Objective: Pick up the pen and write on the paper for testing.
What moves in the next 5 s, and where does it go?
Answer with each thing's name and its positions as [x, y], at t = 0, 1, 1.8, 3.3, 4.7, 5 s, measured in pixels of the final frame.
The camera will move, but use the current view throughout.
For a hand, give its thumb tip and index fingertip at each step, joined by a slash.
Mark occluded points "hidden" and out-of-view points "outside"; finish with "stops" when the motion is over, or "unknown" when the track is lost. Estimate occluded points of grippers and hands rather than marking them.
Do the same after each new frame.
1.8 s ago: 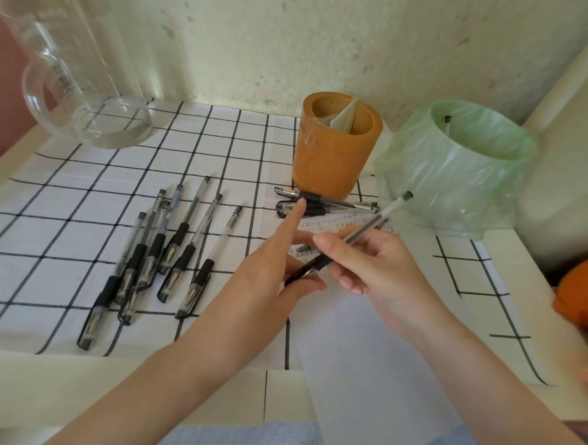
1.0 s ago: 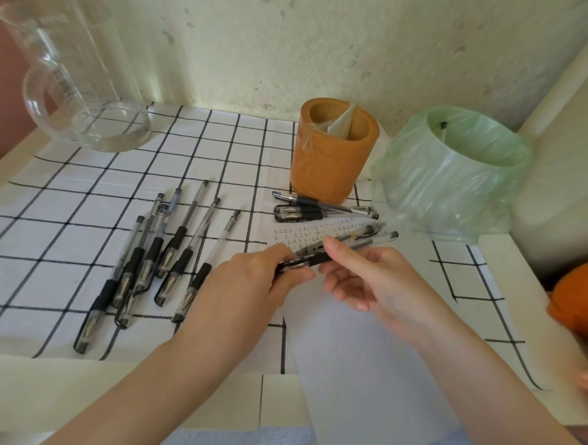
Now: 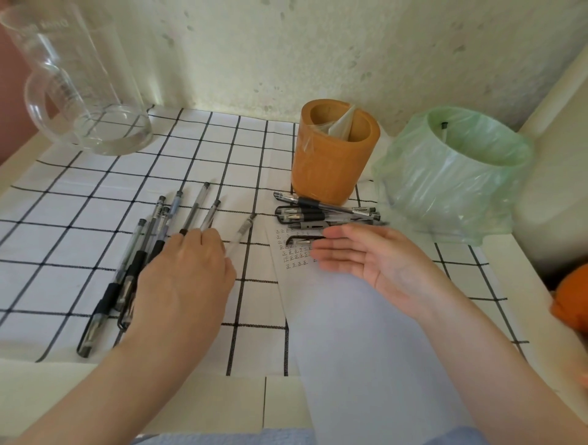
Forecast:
black gel pen: [234, 242] [337, 246] [401, 215] [378, 225] stops
left hand: [218, 275]/[209, 270] [312, 263]/[319, 277] [339, 314]/[333, 268] [341, 328]/[335, 258] stops
right hand: [342, 228]/[320, 234] [326, 229]/[329, 243] [377, 202]/[343, 208] [331, 225]/[341, 251] [328, 230]/[338, 252] [330, 231]/[345, 251]

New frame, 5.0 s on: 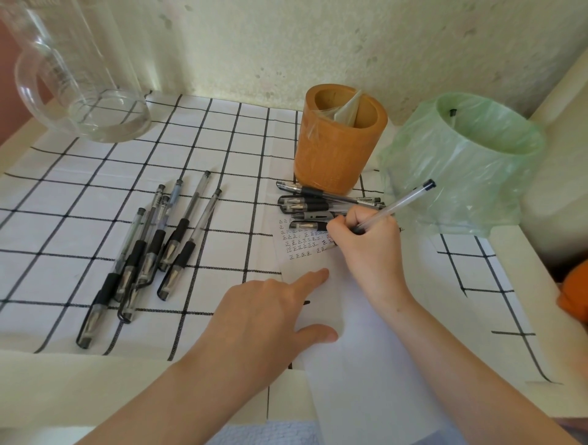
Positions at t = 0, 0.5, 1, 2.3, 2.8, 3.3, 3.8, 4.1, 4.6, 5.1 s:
black gel pen: [383, 213] [408, 209] [381, 222] [339, 230] [330, 218] stops
black gel pen: [191, 244] [191, 244] [191, 244] [191, 244] [191, 244] [201, 203] [265, 219] [317, 235] [354, 227] [389, 219]
left hand: [347, 318]/[341, 249] [298, 249]/[306, 211] [307, 257]/[293, 184] [300, 240]/[303, 269] [242, 234]/[231, 240] [200, 269]/[193, 241] [261, 239]/[258, 230] [302, 248]/[305, 259] [334, 267]/[321, 261] [337, 311]/[328, 240]
right hand: [335, 221]/[350, 242] [367, 183]/[351, 214] [340, 204]/[362, 231] [322, 223]/[303, 241] [341, 198]/[308, 233] [335, 213]/[312, 229] [316, 214]/[297, 226] [324, 209]/[305, 230] [330, 215]/[323, 233] [346, 203]/[347, 227]

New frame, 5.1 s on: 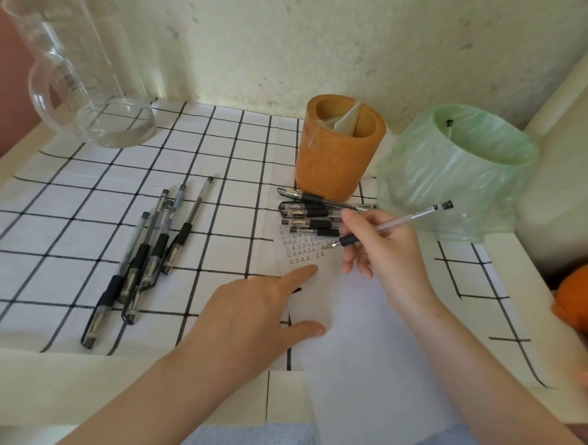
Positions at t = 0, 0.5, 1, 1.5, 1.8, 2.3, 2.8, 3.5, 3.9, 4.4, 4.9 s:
black gel pen: [386, 226] [388, 223] [384, 223] [385, 223] [387, 222] [385, 223] [384, 221] [429, 219] [417, 237] [363, 238] [384, 225]
left hand: [335, 315]/[327, 246] [334, 311]/[328, 244] [334, 310]/[328, 243] [334, 310]/[328, 243] [335, 310]/[328, 242] [335, 311]/[328, 244] [333, 311]/[328, 247] [298, 257]/[308, 203] [336, 276]/[331, 197] [336, 266]/[318, 287] [335, 251]/[337, 277]
right hand: [345, 210]/[346, 233] [341, 222]/[355, 245] [337, 222]/[353, 245] [339, 224]/[355, 245] [340, 225]/[358, 245] [338, 227]/[357, 247] [340, 229]/[359, 245] [389, 190]/[370, 221] [366, 218]/[404, 247] [355, 224]/[338, 242] [373, 219]/[351, 230]

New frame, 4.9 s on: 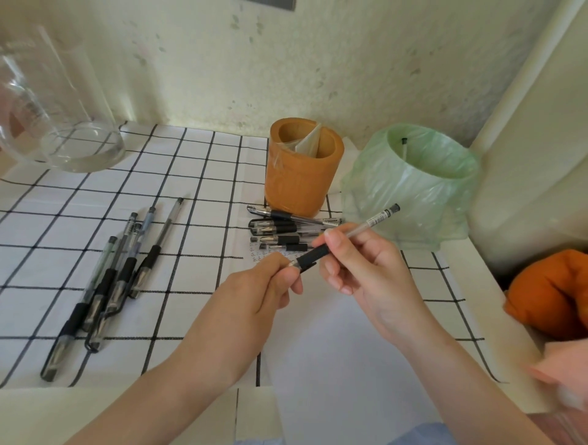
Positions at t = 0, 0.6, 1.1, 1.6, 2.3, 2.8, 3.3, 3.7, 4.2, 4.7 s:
black gel pen: [342, 239] [493, 110] [405, 147] stops
black gel pen: [156, 247] [156, 247] [156, 247] [156, 247] [194, 244] [283, 253] [298, 252] [322, 245] [354, 240] [350, 238]
left hand: [293, 267]/[299, 291] [342, 249]/[347, 233] [358, 269]/[365, 238] [257, 291]/[263, 284] [162, 317]/[188, 257] [266, 278]/[264, 249] [275, 268]/[288, 283] [298, 280]/[294, 280] [310, 333]/[307, 267] [309, 329]/[306, 265]
right hand: [329, 235]/[311, 246] [484, 86]/[468, 128] [437, 105]/[442, 148] [291, 259]/[287, 272] [285, 254]/[280, 271] [286, 231]/[267, 251] [271, 259]/[281, 266] [301, 235]/[311, 244] [299, 229]/[319, 254] [312, 236]/[329, 257]

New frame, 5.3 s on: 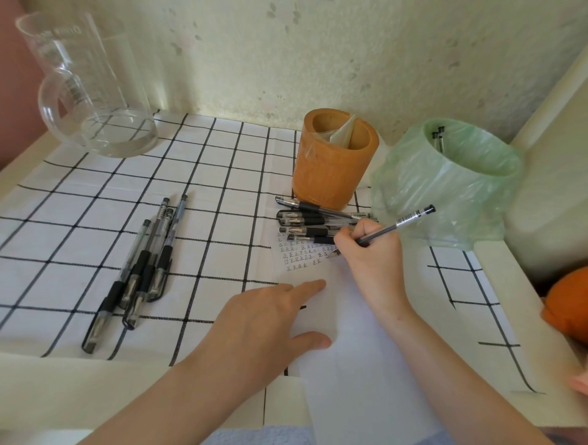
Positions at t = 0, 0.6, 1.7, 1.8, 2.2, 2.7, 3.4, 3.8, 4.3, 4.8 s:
black gel pen: [381, 232] [382, 233] [383, 232] [381, 232] [383, 232] [388, 227] [357, 246] [340, 238] [320, 241] [322, 215]
left hand: [339, 323]/[337, 259] [339, 323]/[337, 257] [340, 322]/[338, 259] [340, 321]/[338, 257] [340, 322]/[338, 259] [292, 267]/[306, 212] [309, 271]/[319, 245] [310, 260]/[292, 283] [299, 258]/[285, 278] [235, 257]/[223, 259]
right hand: [342, 229]/[360, 250] [340, 234]/[356, 251] [339, 232]/[354, 251] [339, 233]/[354, 250] [342, 235]/[360, 250] [357, 204]/[344, 231] [304, 245]/[313, 253] [323, 234]/[307, 246] [305, 236]/[289, 255] [332, 212]/[310, 223]

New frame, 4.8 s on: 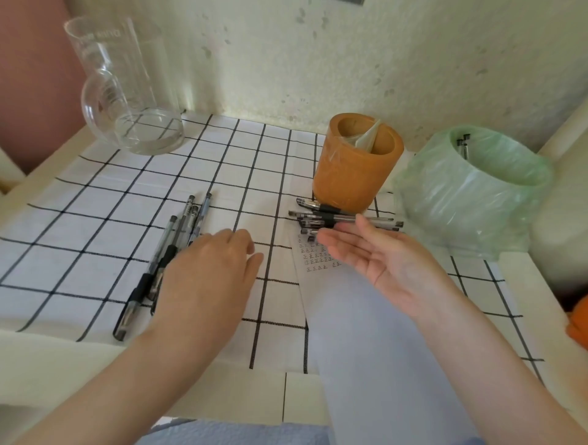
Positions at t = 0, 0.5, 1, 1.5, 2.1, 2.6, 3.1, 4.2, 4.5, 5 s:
gel pen with bluish barrel: [198, 225] [205, 211] [280, 249] [340, 240] [375, 247] [428, 216] [419, 237] [413, 239] stops
left hand: [258, 256]/[246, 257] [187, 283]/[206, 247] [258, 264]/[284, 247] [318, 266]/[323, 240] [338, 263]/[349, 281] [344, 305]/[331, 278] [349, 335]/[349, 270] [346, 331]/[347, 270] stops
right hand: [355, 216]/[332, 226] [355, 222]/[334, 225] [339, 229]/[321, 240] [322, 238]/[318, 246] [328, 252]/[344, 261] [404, 207]/[379, 198] [365, 223]/[380, 252] [366, 237]/[386, 255] stops

